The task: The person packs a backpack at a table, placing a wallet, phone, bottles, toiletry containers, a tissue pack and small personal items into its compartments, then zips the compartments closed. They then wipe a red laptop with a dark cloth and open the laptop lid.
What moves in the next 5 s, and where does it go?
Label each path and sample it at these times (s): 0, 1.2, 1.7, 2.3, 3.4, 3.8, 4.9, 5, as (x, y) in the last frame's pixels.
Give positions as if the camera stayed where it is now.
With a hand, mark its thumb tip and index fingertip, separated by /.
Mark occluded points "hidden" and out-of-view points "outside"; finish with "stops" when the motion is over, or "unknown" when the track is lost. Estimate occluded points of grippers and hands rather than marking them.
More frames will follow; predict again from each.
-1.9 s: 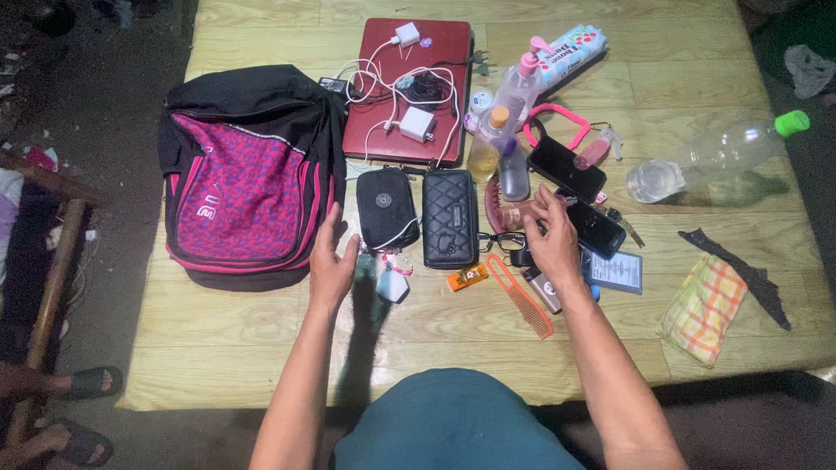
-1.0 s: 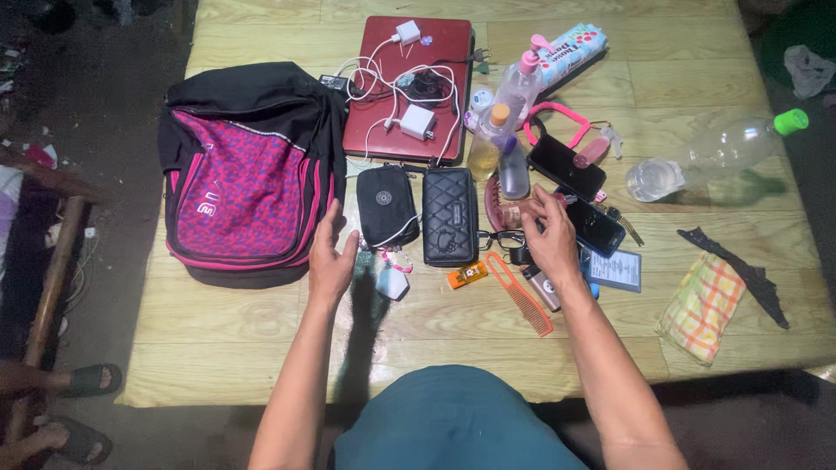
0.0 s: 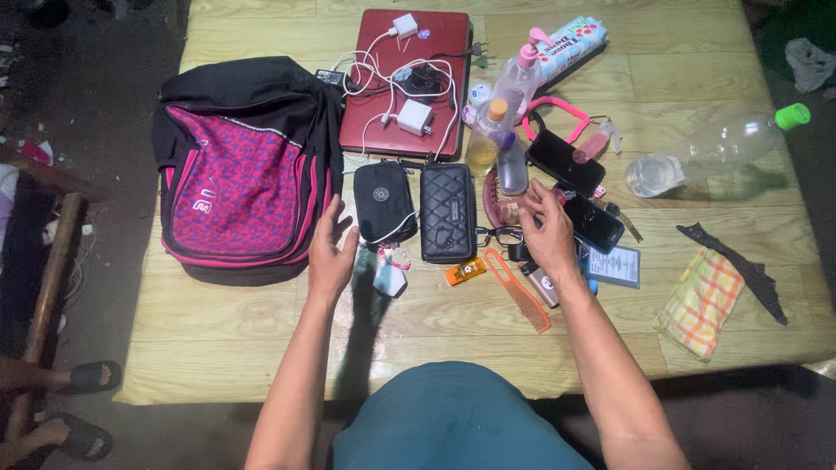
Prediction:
pink and black backpack: (247, 171) (247, 171) (236, 166) (251, 167) (215, 170) (201, 167) (254, 151) (257, 153)
black quilted wallet: (447, 213) (447, 213) (441, 210) (426, 175) (255, 213) (260, 182) (344, 163) (333, 174)
left hand: (356, 229)/(334, 196) (327, 255)/(321, 226) (278, 254)/(263, 247) (268, 206)/(270, 211) (165, 167)/(165, 153) (146, 177)/(150, 153) (200, 247)/(187, 238) (205, 258)/(203, 256)
right hand: (520, 209)/(536, 179) (448, 236)/(475, 204) (434, 239)/(476, 214) (440, 192)/(455, 173) (294, 225)/(301, 208) (285, 176)/(300, 163) (367, 197)/(370, 184) (291, 221)/(295, 210)

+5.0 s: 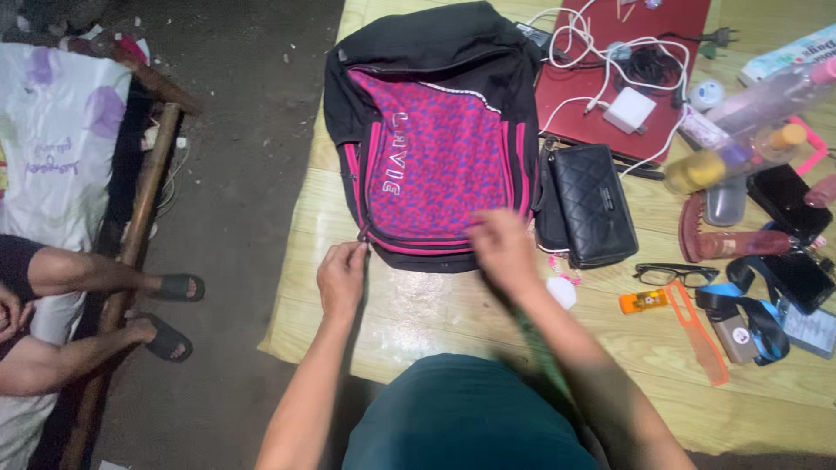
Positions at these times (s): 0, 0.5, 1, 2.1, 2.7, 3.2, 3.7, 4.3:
pink and black backpack: (434, 137) (428, 135) (424, 138) (418, 140) (421, 147) (392, 154) (396, 153) (390, 172)
black quilted wallet: (593, 205) (593, 205) (593, 205) (593, 205) (593, 205) (593, 205) (593, 205) (565, 215)
left hand: (363, 246)/(359, 243) (369, 241)/(361, 226) (365, 234)/(368, 224) (377, 207)/(369, 203) (396, 206)/(400, 209) (305, 181)/(305, 179) (466, 245)/(456, 231) (400, 259)/(396, 247)
right hand: (474, 231)/(479, 218) (380, 218)/(383, 217) (373, 230)/(368, 216) (396, 218)/(398, 214) (393, 227)/(405, 222) (483, 248)/(486, 241) (494, 220)/(496, 219) (535, 251)/(592, 196)

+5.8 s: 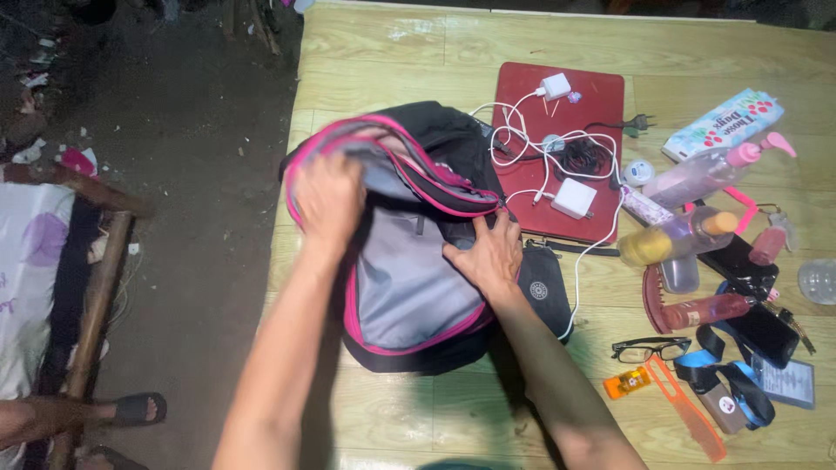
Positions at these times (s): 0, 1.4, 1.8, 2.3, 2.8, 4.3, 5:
pink and black backpack: (398, 235) (412, 232) (410, 228) (413, 216) (447, 210) (475, 215) (438, 221)
black quilted wallet: (458, 235) (471, 217) stops
small black pouch with round logo: (542, 290) (590, 302) (479, 273) (427, 240) hidden hidden (454, 240)
phone in blue case: (763, 332) (763, 332) (763, 332) (763, 332) (763, 332) outside (530, 267)
left hand: (361, 184)/(361, 167) (377, 167)/(381, 152) (382, 162)/(379, 152) (378, 174)/(373, 163) (511, 271)/(510, 234) (546, 300)/(547, 299) (401, 192)/(408, 137)
right hand: (447, 249)/(474, 209) (603, 300)/(608, 287) (479, 282)/(487, 250) (401, 279)/(412, 233) (723, 288)/(724, 277) outside (551, 278)/(552, 255)

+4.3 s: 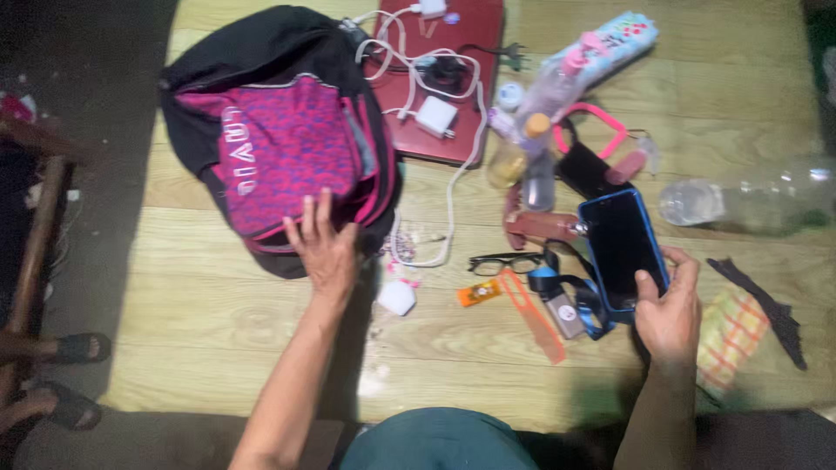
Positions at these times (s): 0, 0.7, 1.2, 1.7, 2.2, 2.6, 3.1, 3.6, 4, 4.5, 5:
pink and black backpack: (281, 141) (264, 152) (278, 152) (240, 126) (279, 146) (279, 146) (275, 147) (279, 156) (278, 150) (284, 143) (284, 143)
phone in blue case: (623, 249) (353, 199) (312, 148) hidden hidden hidden hidden (289, 159) stops
black smartphone: (588, 174) (588, 174) (588, 174) (588, 174) (576, 179) (582, 193) (446, 228) (272, 193) (251, 173) hidden hidden
left hand: (358, 228)/(357, 227) (208, 117)/(196, 56) (216, 120)/(206, 87) (370, 185)/(372, 175) (498, 261)/(515, 238) (482, 268)/(498, 242) (306, 242)/(295, 206) (206, 124)/(211, 98) (211, 143)/(216, 105) (378, 264)/(379, 238) (520, 315)/(501, 275)
right hand: (642, 278)/(667, 256) (379, 211)/(386, 191) (338, 153)/(347, 126) (540, 172)/(549, 164) (572, 221)/(619, 175) (569, 235)/(602, 209) (441, 276)/(478, 230) (285, 236)/(328, 194) (256, 207)/(296, 158) (392, 243)/(395, 225) (575, 277)/(563, 251)

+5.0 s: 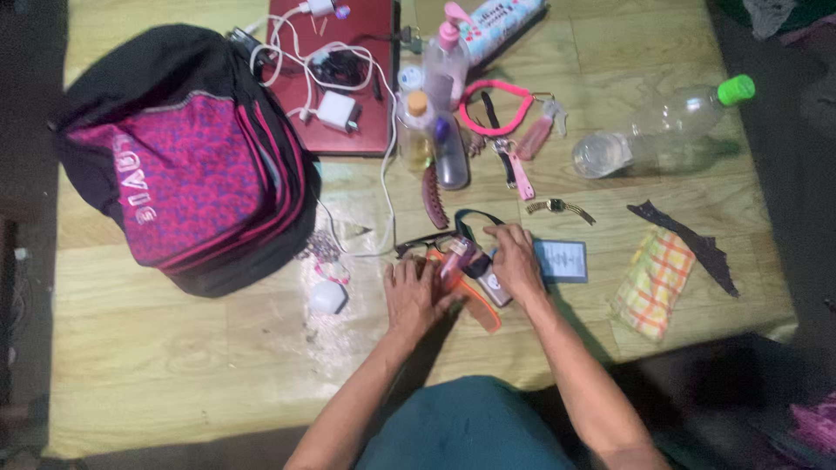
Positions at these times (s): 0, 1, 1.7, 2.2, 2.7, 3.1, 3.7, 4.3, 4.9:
pink and black backpack: (189, 159) (189, 159) (189, 159) (189, 159) (200, 163) (184, 171) (164, 177) (173, 163) (183, 166)
ID card holder with blue lanyard: (559, 261) (561, 264) (604, 196) (415, 261) (338, 227) (287, 222) (182, 163) hidden hidden
pink perfume bottle: (456, 265) (443, 227) (396, 213) stops
left hand: (456, 299)/(431, 262) (441, 253)/(424, 223) (519, 275)/(514, 258) (364, 202)/(368, 212) (212, 266)/(186, 210) (94, 204)/(76, 182) outside (167, 255)/(171, 219) (356, 279)/(357, 255)
right hand: (504, 251)/(488, 228) (543, 244)/(551, 225) (634, 186)/(611, 171) (424, 242)/(402, 228) (359, 198)/(350, 196) (319, 215)/(313, 190) (209, 142)/(207, 130) (293, 217)/(286, 206) (454, 223)/(451, 214)

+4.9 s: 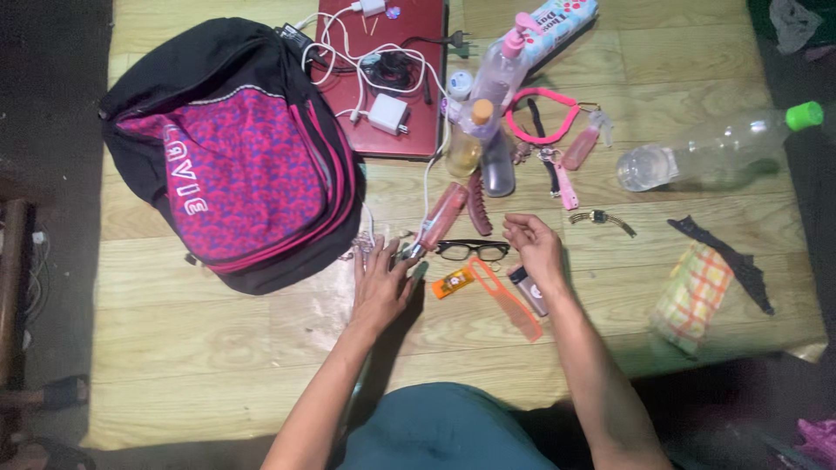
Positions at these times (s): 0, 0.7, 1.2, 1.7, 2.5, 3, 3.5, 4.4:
pink and black backpack: (235, 154) (235, 154) (235, 154) (235, 154) (234, 160) (220, 167) (188, 165) (200, 147)
translucent gray case: (498, 166) (498, 166) (509, 157) (554, 195) (423, 223) (376, 209) (276, 155) hidden
small brown container with black cap: (530, 290) (554, 248) stops
left hand: (412, 282)/(414, 258) (467, 285)/(469, 261) (466, 287)/(468, 263) (474, 285)/(475, 261) (269, 238)/(268, 223) (136, 175)/(127, 172) (152, 206)/(132, 153) (315, 262)/(319, 257)
right hand: (511, 229)/(507, 220) (541, 242)/(553, 209) (495, 189)/(529, 158) (554, 226)/(552, 213) (444, 250)/(437, 238) (399, 241)/(394, 231) (287, 179)/(299, 172) (411, 196)/(413, 189)

